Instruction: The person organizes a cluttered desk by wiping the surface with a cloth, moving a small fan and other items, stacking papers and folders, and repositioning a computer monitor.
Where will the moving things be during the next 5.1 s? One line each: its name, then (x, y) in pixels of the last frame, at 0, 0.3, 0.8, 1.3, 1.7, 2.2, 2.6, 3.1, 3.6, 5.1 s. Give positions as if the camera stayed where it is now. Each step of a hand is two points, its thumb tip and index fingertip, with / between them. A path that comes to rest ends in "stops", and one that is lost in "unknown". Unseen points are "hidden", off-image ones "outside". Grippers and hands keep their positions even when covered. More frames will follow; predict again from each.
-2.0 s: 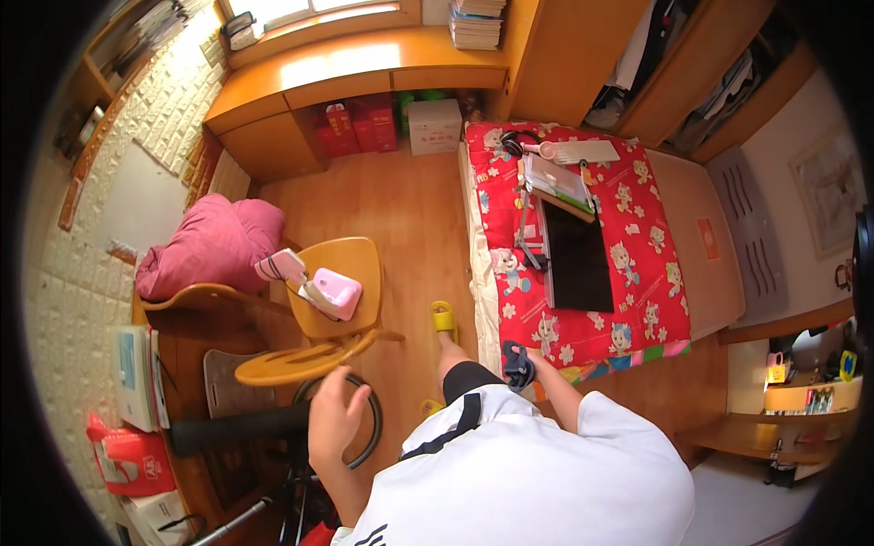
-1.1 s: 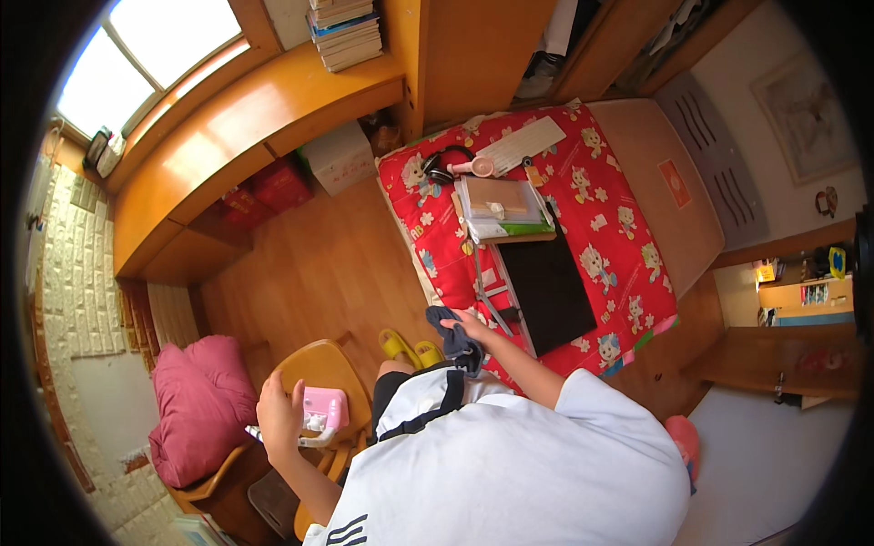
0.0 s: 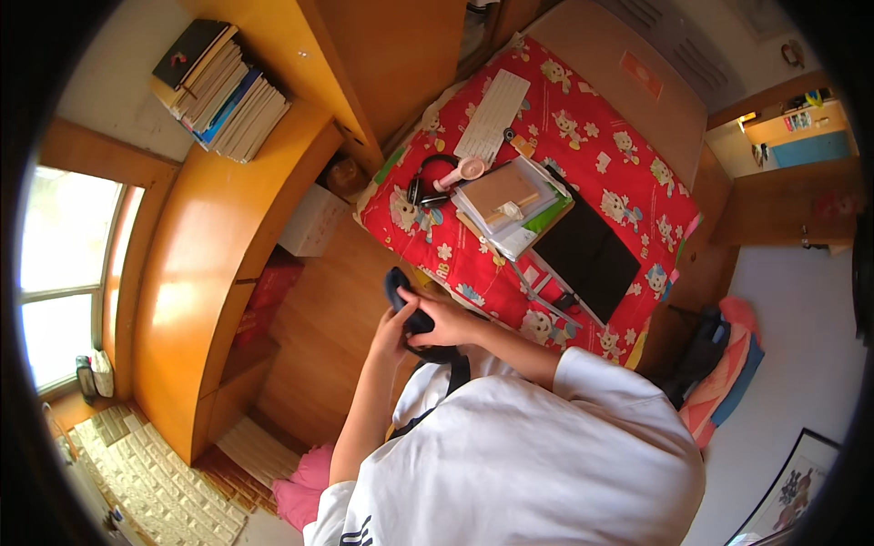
dark blue cloth: (412, 314) (349, 334) (346, 297) (341, 270) (333, 300) (338, 312) (347, 301) (346, 304) (347, 329) (345, 336)
round black coaster with emblem: (508, 134) (508, 134) (508, 134) (508, 134) (508, 134) (512, 136) (530, 137) (496, 141) (491, 151) (508, 167)
small orange and white desk calendar: (523, 145) (523, 145) (523, 145) (523, 145) (523, 145) (524, 149) (507, 154) (492, 158) (489, 180) (488, 189)
left hand: (408, 301)/(418, 303) (332, 317)/(344, 319) (336, 281)/(346, 284) (338, 255)/(343, 259) (331, 288)/(330, 290) (336, 301)/(334, 305) (347, 295)/(344, 297) (350, 300)/(344, 299) (346, 324)/(343, 324) (342, 330)/(339, 329)
right hand: (413, 333)/(407, 286) (456, 244)/(458, 234) (505, 225)/(505, 224) (560, 189)/(573, 192) (514, 187)/(516, 177) (506, 162)/(508, 151) (522, 158)/(527, 154) (499, 156)/(501, 156) (486, 170)/(492, 174) (502, 182)/(511, 180)

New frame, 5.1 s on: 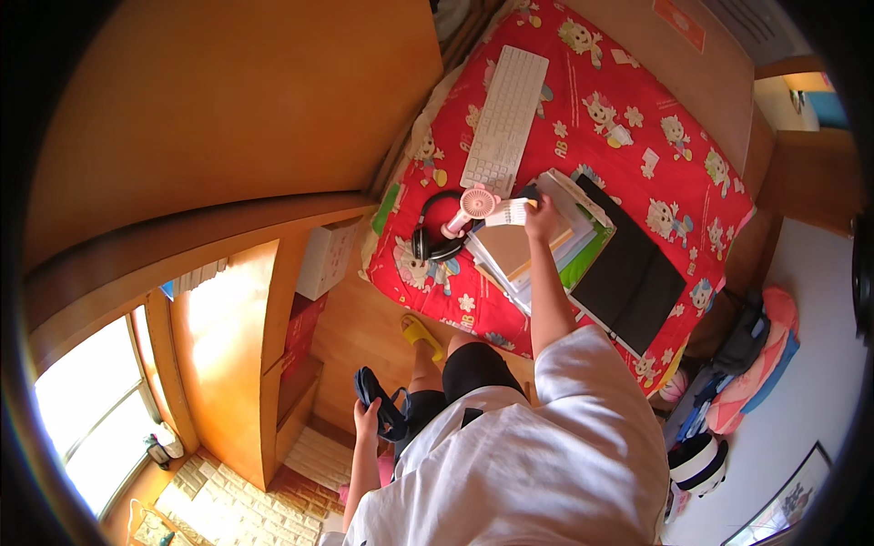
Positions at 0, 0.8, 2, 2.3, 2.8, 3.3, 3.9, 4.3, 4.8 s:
dark blue cloth: (378, 403) (377, 406) (427, 472) (405, 470) (317, 498) (331, 496) (326, 496) (308, 483) (255, 444)
pink and white desk lamp: hidden hidden (459, 509) (459, 509) (459, 509) (463, 517) (468, 504) outside outside
pink handheld fan: (471, 206) hidden hidden hidden hidden (203, 351) stops
round black coaster with emblem: (530, 195) hidden hidden hidden hidden hidden (206, 347) stops
small orange and white desk calendar: (508, 213) (467, 222) (218, 300) (209, 296) (215, 363) stops
left hand: (375, 399)/(371, 395) (375, 406)/(372, 404) (418, 487)/(420, 483) (399, 486)/(402, 480) (317, 511)/(315, 499) (453, 505)/(462, 516) (485, 498)/(487, 500) outside outside
right hand: (524, 203)/(535, 197) (476, 216)/(477, 204) (220, 296)/(225, 290) (210, 297)/(216, 290) (270, 486)/(264, 474) (326, 506)/(328, 498) (320, 503)/(319, 498) (302, 493)/(302, 487) (244, 456)/(243, 446)

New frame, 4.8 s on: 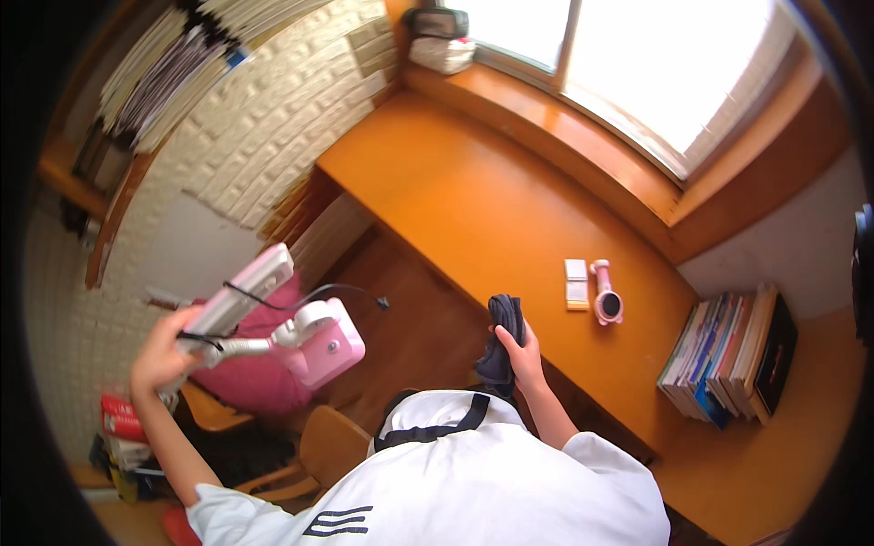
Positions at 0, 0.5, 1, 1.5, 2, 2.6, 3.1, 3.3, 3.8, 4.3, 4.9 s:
dark blue cloth: (503, 341) (584, 352) (560, 319) (547, 309) (552, 296) (556, 303) (607, 351) (630, 353) (626, 365) (626, 365) (622, 373)
pink and white desk lamp: (280, 330) (435, 105) (500, 56) (503, 37) (500, 58) (505, 50) stops
round black coaster with emblem: (609, 306) (609, 306) (609, 306) (609, 306) (609, 306) (609, 306) (609, 306) (609, 306) (607, 308) (612, 312) (581, 224)
left hand: (202, 353)/(207, 309) (363, 51)/(400, 40) (474, 4)/(499, 1) outside (474, 115)/(492, 98) (478, 122)/(488, 97) (462, 221)/(470, 206) (479, 215)/(483, 203) (490, 231)/(495, 217) (510, 226)/(514, 212) (581, 216)/(594, 225)
right hand: (500, 327)/(502, 315) (595, 335)/(597, 330) (576, 305)/(587, 307) (560, 292)/(568, 295) (560, 277)/(570, 281) (564, 284)/(575, 288) (622, 331)/(633, 338) (626, 345)/(655, 353) (590, 312)/(621, 304) (607, 316)/(617, 315) (620, 327)/(642, 332)

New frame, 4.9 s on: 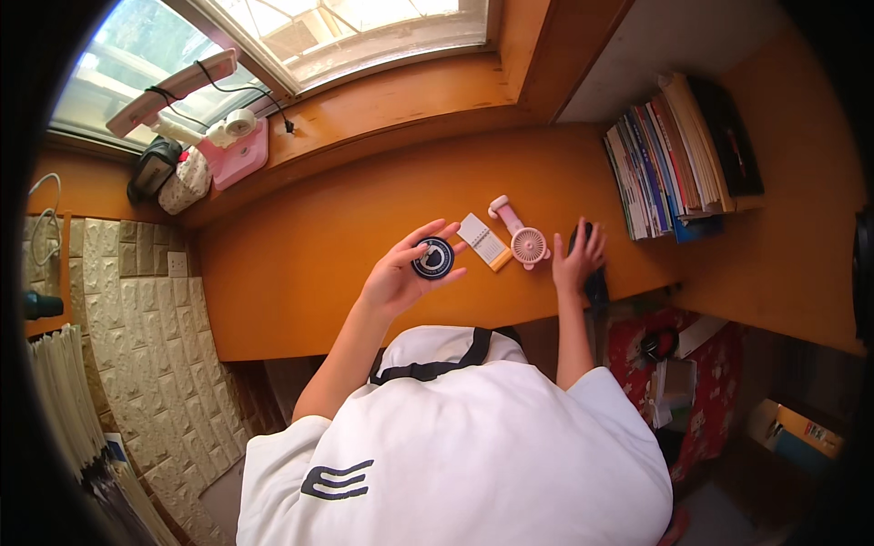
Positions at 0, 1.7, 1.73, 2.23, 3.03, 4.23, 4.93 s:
dark blue cloth: (591, 273) (459, 228) (471, 229) (491, 252) (502, 239) (583, 350) (536, 205)
pink handheld fan: (522, 236) (522, 236) (522, 236) (522, 236) (522, 236) (533, 227) (490, 204)
round black coaster with emblem: (432, 258) (374, 239) (369, 231) (378, 131) (397, 112) stops
left hand: (424, 243)/(444, 223) (350, 222)/(384, 204) (346, 216)/(378, 201) (371, 139)/(373, 140) (397, 119)/(398, 127) (505, 222)/(511, 212) (479, 256)/(467, 225)
right hand: (554, 241)/(578, 224) (446, 226)/(452, 206) (465, 221)/(469, 204) (491, 235)/(492, 227) (503, 221)/(505, 213) (619, 343)/(606, 335) (499, 238)/(528, 193)

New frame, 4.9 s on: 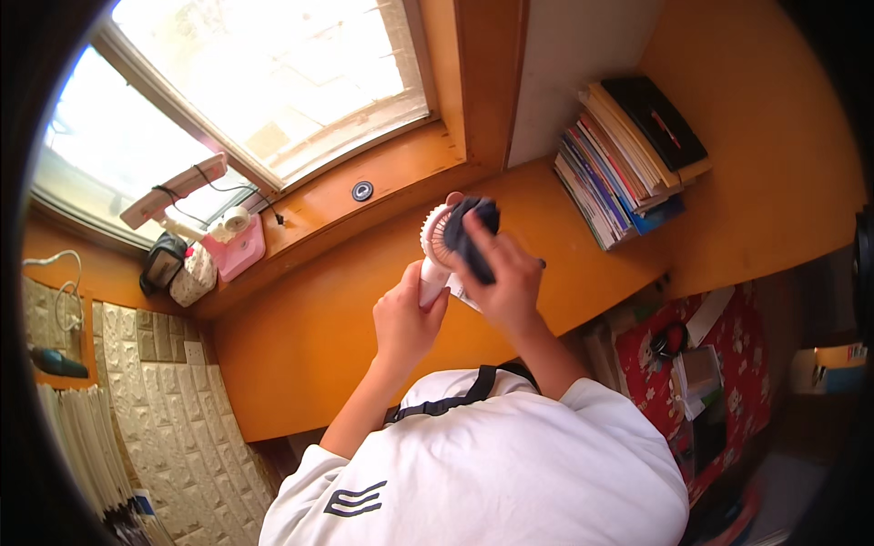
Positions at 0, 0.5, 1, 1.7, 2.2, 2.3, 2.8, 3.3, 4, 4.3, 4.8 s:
dark blue cloth: (472, 236) (452, 254) (438, 282) (427, 273) (406, 297) (407, 299) (472, 267) (466, 248) (462, 249) (467, 251) (470, 250)
pink handheld fan: (438, 246) (408, 260) (379, 261) (406, 245) (384, 245) (385, 240) (304, 224) (295, 184) (288, 182) stops
left hand: (446, 294)/(430, 270) (416, 307)/(396, 279) (397, 307)/(375, 279) (354, 317)/(400, 266) (298, 294)/(392, 267) (306, 282)/(395, 268) (321, 241)/(320, 233) (302, 197)/(298, 189) (306, 193)/(298, 189) (307, 194)/(296, 191) (360, 207)/(353, 192)
right hand: (454, 272)/(461, 228) (432, 291)/(435, 253) (437, 300)/(438, 265) (416, 325)/(403, 286) (415, 334)/(395, 306) (410, 337)/(393, 307) (473, 270)/(471, 251) (467, 250)/(466, 237) (463, 254)/(462, 239) (467, 255)/(466, 240) (471, 254)/(471, 240)

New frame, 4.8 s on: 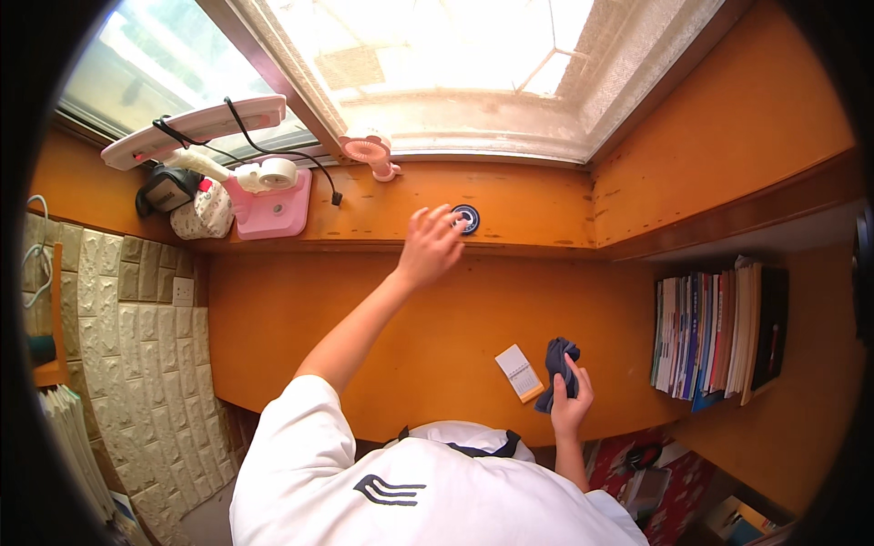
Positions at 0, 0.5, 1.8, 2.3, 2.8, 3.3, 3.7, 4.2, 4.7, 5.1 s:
dark blue cloth: (560, 370) (564, 377) (592, 452) (587, 442) (582, 457) (585, 466) (586, 459) (587, 462) (567, 472) (512, 484)
round black coaster with emblem: (464, 220) (411, 168) (410, 164) (410, 176) stops
small orange and white desk calendar: (519, 373) (519, 373) (519, 373) (519, 373) (520, 373) (498, 361) (505, 367) (496, 371) (520, 479) (482, 485)
left hand: (454, 236)/(454, 213) (445, 194)/(416, 167) (441, 190)/(416, 170) (442, 215)/(425, 183) (493, 367)/(520, 343) (477, 359)/(481, 337) (498, 371)/(493, 351) (502, 377)/(503, 357) (522, 482)/(543, 439) (488, 480)/(511, 462)
right hand: (558, 375)/(566, 358) (563, 380)/(572, 365) (595, 454)/(603, 441) (590, 443)/(600, 430) (585, 460)/(594, 447) (586, 467)/(596, 456) (586, 462)/(595, 451) (586, 463)/(596, 451) (560, 474)/(588, 459) (503, 491)/(519, 488)

